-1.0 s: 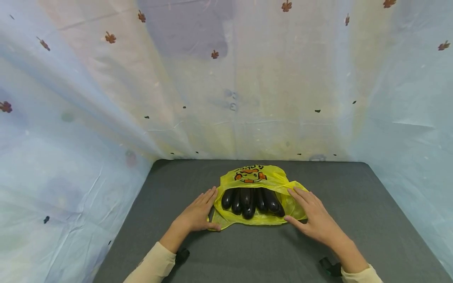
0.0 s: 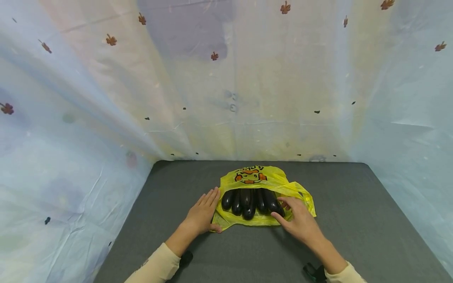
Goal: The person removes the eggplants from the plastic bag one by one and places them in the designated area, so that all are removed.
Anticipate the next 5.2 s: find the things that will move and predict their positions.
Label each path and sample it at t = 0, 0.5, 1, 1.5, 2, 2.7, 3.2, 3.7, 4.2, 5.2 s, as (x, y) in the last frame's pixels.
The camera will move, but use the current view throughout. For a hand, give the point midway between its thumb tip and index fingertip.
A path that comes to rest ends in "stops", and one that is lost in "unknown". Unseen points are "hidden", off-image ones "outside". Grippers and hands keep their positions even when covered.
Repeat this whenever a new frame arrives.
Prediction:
dark eggplant with green stem: (271, 200) (271, 200) (271, 200) (273, 201) (276, 205) (284, 210) (286, 212) (295, 203) (304, 194) (315, 194)
right hand: (271, 208) (270, 207) (271, 205) (275, 210) (280, 213) (292, 217) (296, 221) (303, 214) (311, 207) (320, 205)

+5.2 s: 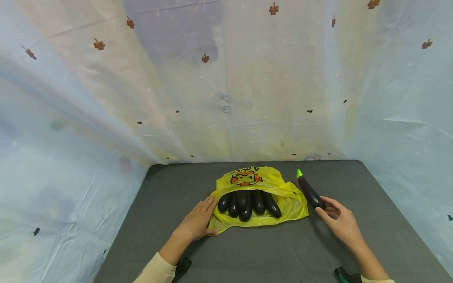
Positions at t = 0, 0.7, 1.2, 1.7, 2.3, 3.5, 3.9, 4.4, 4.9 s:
right hand: (316, 204) (317, 206) (315, 209) (315, 210) (317, 208) (289, 209) (281, 211) (276, 212) (275, 212)

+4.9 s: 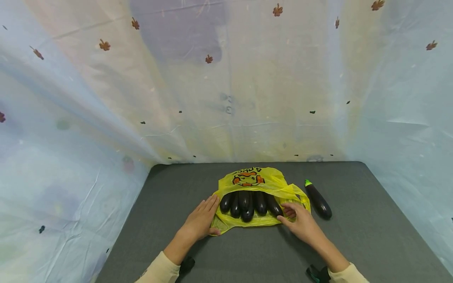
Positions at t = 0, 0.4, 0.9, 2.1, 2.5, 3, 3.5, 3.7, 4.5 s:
long dark eggplant with pale tip: (274, 206) (274, 206) (273, 206) (274, 206) (276, 205) (280, 206) (284, 208) (286, 209) (289, 212)
right hand: (277, 213) (275, 213) (274, 212) (275, 212) (277, 211) (282, 213) (290, 214) (293, 215) (300, 214)

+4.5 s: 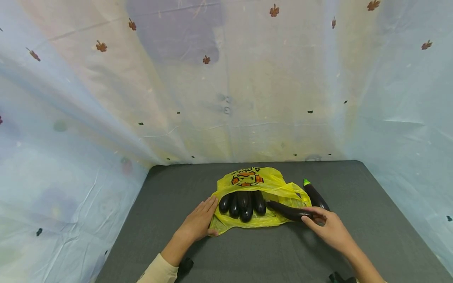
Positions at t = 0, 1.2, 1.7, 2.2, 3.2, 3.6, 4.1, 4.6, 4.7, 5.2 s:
long dark eggplant with pale tip: (288, 211) (297, 208) (302, 201) (310, 192) (331, 187) (333, 189) (333, 191) (330, 194) (329, 194) (326, 196)
right hand: (299, 214) (314, 208) (319, 204) (327, 198) (345, 195) (347, 197) (346, 199) (341, 202) (340, 203) (335, 207)

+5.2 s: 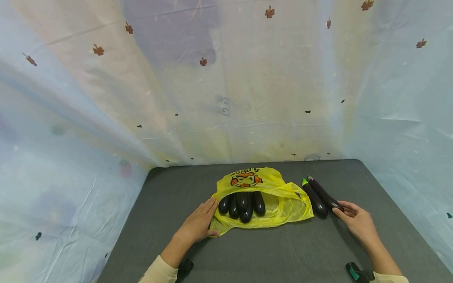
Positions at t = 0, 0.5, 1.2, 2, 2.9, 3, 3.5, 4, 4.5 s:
right hand: (334, 206) (332, 206) (333, 206) (330, 201) (302, 204) (298, 204) (281, 207) (269, 210) (261, 210)

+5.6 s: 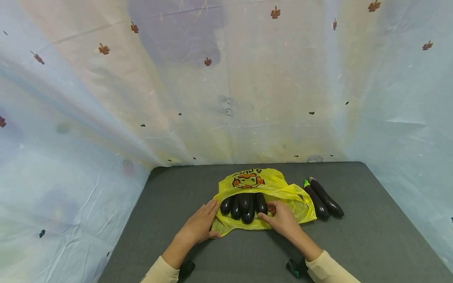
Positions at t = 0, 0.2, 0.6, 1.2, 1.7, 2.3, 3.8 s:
dark eggplant with green stem: (260, 204) (261, 204) (262, 205) (266, 206) (270, 207) (275, 208) (287, 206)
right hand: (260, 211) (261, 212) (263, 212) (268, 214) (272, 215) (280, 214) (300, 213)

